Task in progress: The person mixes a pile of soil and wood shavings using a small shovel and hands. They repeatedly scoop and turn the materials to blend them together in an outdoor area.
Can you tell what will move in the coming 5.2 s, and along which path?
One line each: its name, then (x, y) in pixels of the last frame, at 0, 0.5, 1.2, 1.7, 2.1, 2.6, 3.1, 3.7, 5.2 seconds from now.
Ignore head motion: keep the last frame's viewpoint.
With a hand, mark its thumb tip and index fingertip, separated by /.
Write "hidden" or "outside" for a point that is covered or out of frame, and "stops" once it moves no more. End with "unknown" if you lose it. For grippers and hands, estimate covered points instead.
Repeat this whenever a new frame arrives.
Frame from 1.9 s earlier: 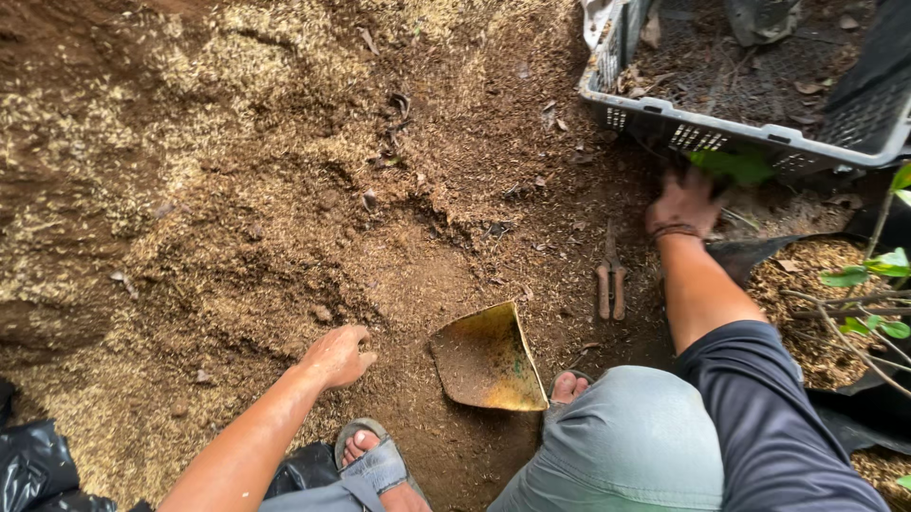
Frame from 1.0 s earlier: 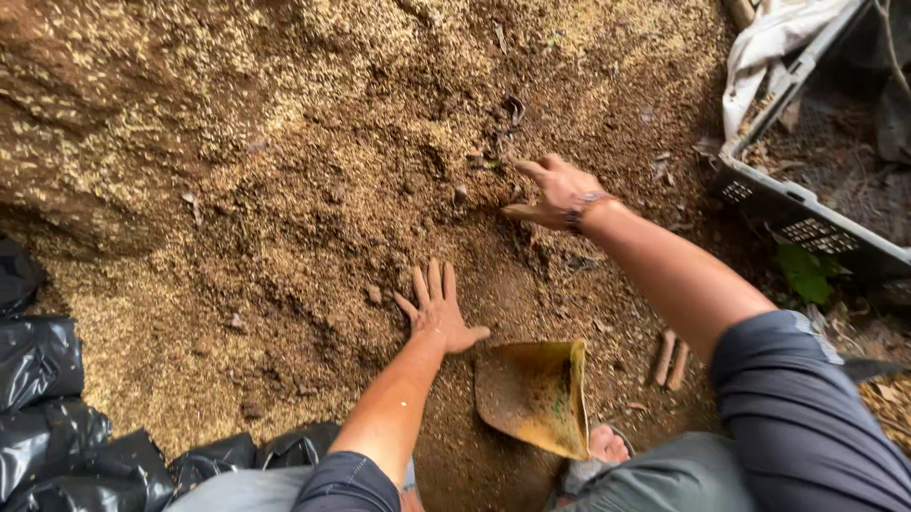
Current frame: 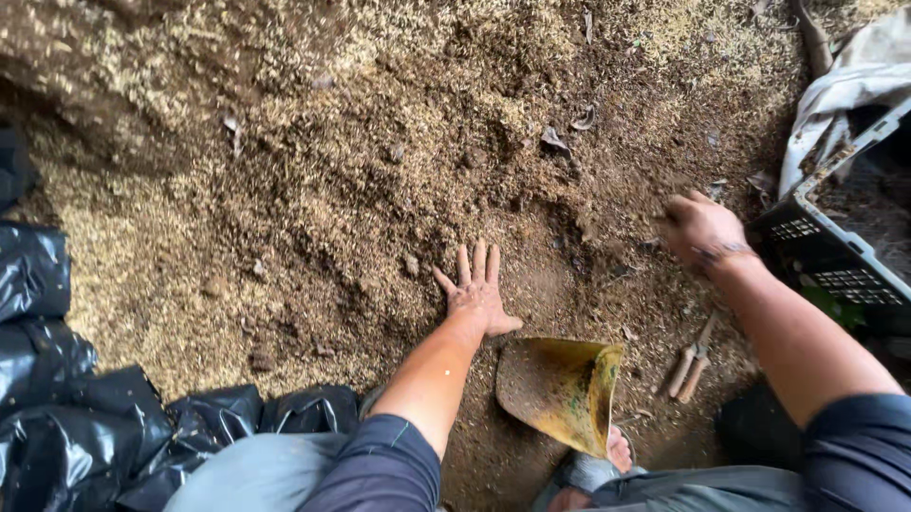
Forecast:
yellow plastic scoop: (559, 390) (563, 368) (731, 270) (610, 265) (433, 301) (608, 204) (567, 143) (410, 202) (444, 372)
left hand: (520, 327)/(490, 243) (511, 305)/(495, 268) (404, 257)/(390, 218) (401, 249)/(385, 211) (362, 259)/(347, 235) (321, 267)/(291, 235) (333, 276)/(302, 237) (339, 271)/(288, 228) (339, 357)/(303, 323)
right hand: (659, 221)/(668, 211) (580, 348)/(596, 330) (772, 276)/(745, 256) (624, 257)/(618, 249) (473, 302)/(498, 286) (651, 201)/(639, 204) (576, 152)/(600, 136) (447, 243)/(468, 183) (455, 361)/(480, 279)

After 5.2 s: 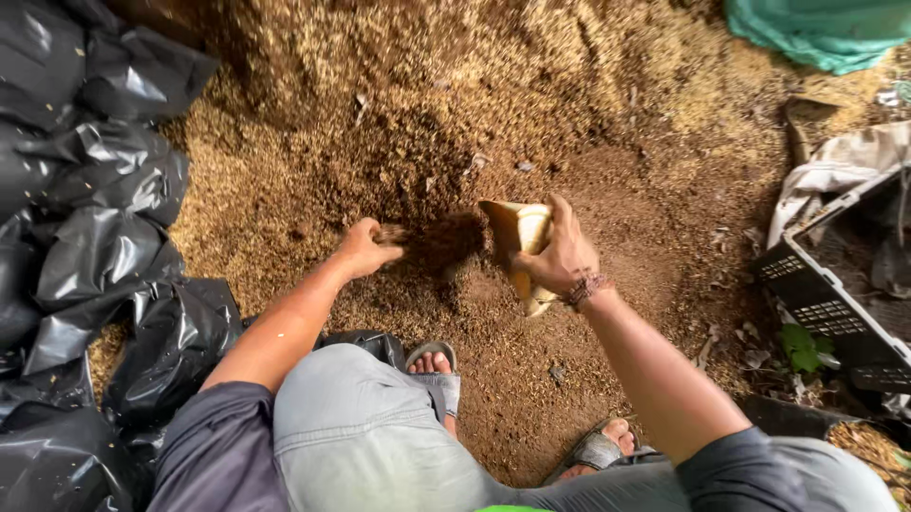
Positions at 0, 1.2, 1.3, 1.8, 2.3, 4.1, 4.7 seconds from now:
yellow plastic scoop: (521, 249) (730, 248) (715, 255) (721, 227) (708, 191) (785, 143) (785, 143)
short wooden-handled hoe: (797, 134) (797, 134) (797, 134) (797, 134) (797, 134) outside (804, 7)
left hand: (399, 257)/(373, 224) (525, 146)/(505, 47) (525, 127)/(518, 41) (524, 55)/outside outside (559, 87)/(516, 10) (551, 89)/(514, 15)
right hand: (520, 258)/(557, 204) (781, 220)/(770, 171) (755, 224)/(741, 179) (747, 198)/(713, 164) (759, 163)/(752, 144) (882, 105)/(905, 99) (809, 22)/(815, 11)

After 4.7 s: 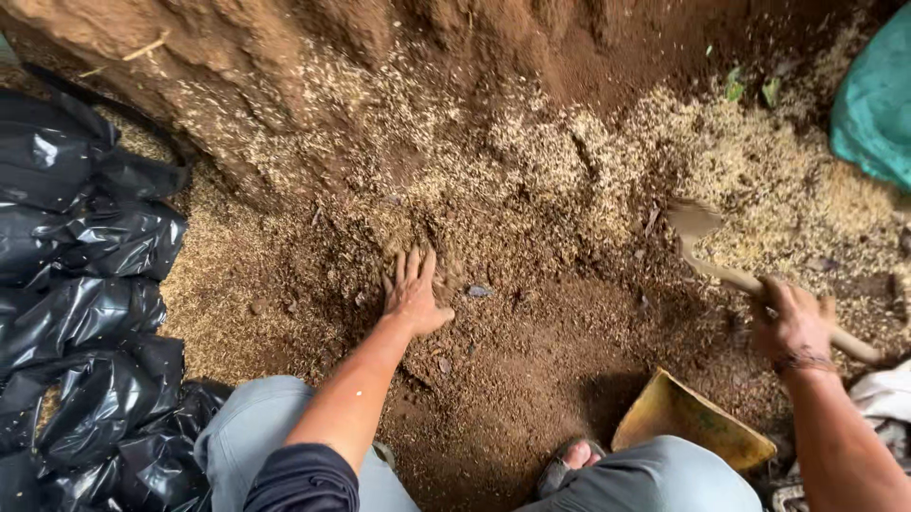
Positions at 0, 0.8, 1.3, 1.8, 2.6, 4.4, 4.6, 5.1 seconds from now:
short wooden-handled hoe: (740, 280) (573, 47) (553, 170) (535, 29) outside (557, 170) (581, 202) (578, 140)
left hand: (446, 319)/(426, 246) (443, 334)/(418, 259) (444, 292)/(420, 239) (439, 241)/(398, 194) (438, 230)/(391, 182) (452, 271)/(419, 224) (454, 266)/(415, 218) (444, 268)/(402, 208)
right hand: (747, 296)/(759, 281) (561, 97)/(563, 73) (577, 201)/(580, 207) (540, 45)/(527, 57) outside (560, 189)/(561, 183) (582, 224)/(579, 219) (570, 170)/(569, 173)

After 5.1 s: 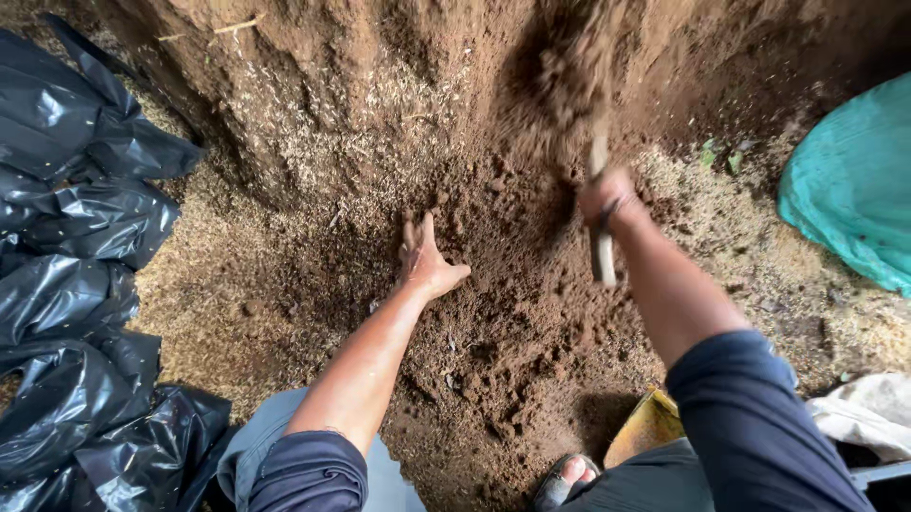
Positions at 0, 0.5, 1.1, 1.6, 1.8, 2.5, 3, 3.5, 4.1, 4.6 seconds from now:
short wooden-handled hoe: (599, 159) (693, 124) (650, 210) (610, 251) (693, 215) (680, 210) (657, 234) (677, 284) (591, 263) (717, 319)
left hand: (463, 274)/(423, 211) (450, 283)/(431, 237) (466, 281)/(429, 235) (529, 246)/(471, 218) (545, 251)/(507, 220) (523, 272)/(487, 232) (541, 329)/(540, 304) (507, 397)/(522, 398) (541, 278)/(522, 222) (529, 304)/(515, 243)
right hand: (588, 187)/(586, 190) (656, 161)/(665, 154) (638, 240)/(642, 231) (612, 283)/(610, 275) (680, 244)/(689, 232) (670, 236)/(678, 224) (674, 271)/(672, 256) (673, 304)/(678, 302) (618, 303)/(612, 286) (696, 312)/(704, 315)

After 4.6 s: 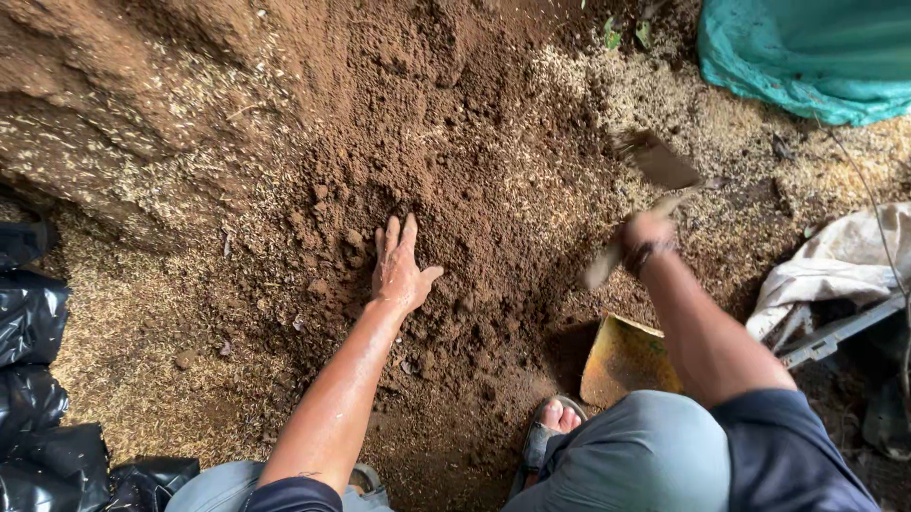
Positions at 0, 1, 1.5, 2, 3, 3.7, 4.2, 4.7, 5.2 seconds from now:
yellow plastic scoop: (626, 363) (626, 363) (609, 357) (684, 283) outside (592, 339) stops
short wooden-handled hoe: (652, 210) (776, 285) (804, 157) stops
left hand: (443, 274)/(407, 216) (432, 277)/(410, 218) (434, 275)/(409, 217) (444, 265)/(417, 213) (470, 299)/(394, 221) (97, 382)/(69, 390) outside (415, 164)/(379, 180) (413, 217)/(382, 220)
right hand: (616, 220)/(625, 220) (743, 284)/(762, 295) (648, 331)/(648, 322) (675, 299)/(725, 282) outside outside unknown

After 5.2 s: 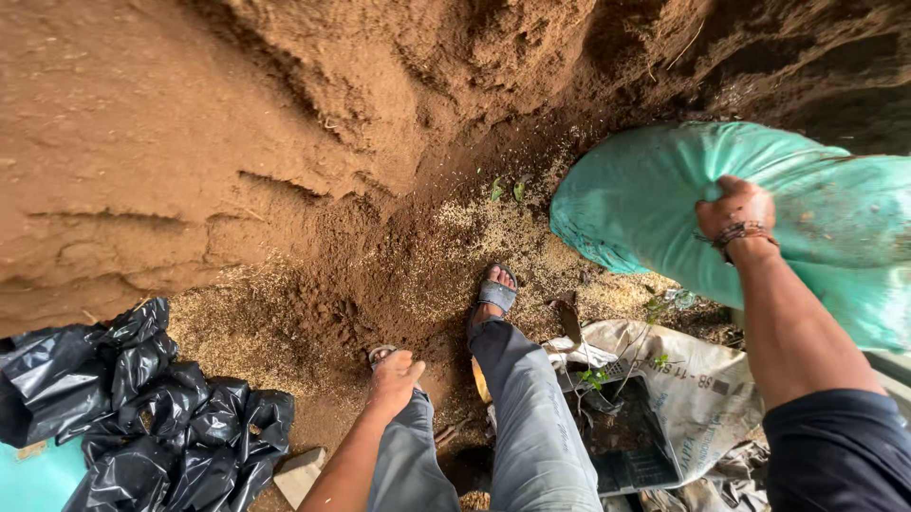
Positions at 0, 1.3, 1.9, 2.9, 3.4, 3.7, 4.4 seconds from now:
large green woven sack: (733, 213) (666, 255) (679, 241) (779, 218) (799, 214) (778, 213) (785, 216)
left hand: (422, 367)/(410, 356) (556, 256)/(524, 238) (585, 223)/(572, 212) (707, 156)/(685, 138) (713, 154)/(701, 136) (704, 144)/(704, 131) (781, 117)/(778, 109)
right hand: (702, 204)/(715, 189) (776, 328)/(779, 338) (696, 310)/(689, 313) outside (904, 259)/(906, 249) outside outside/(904, 225)

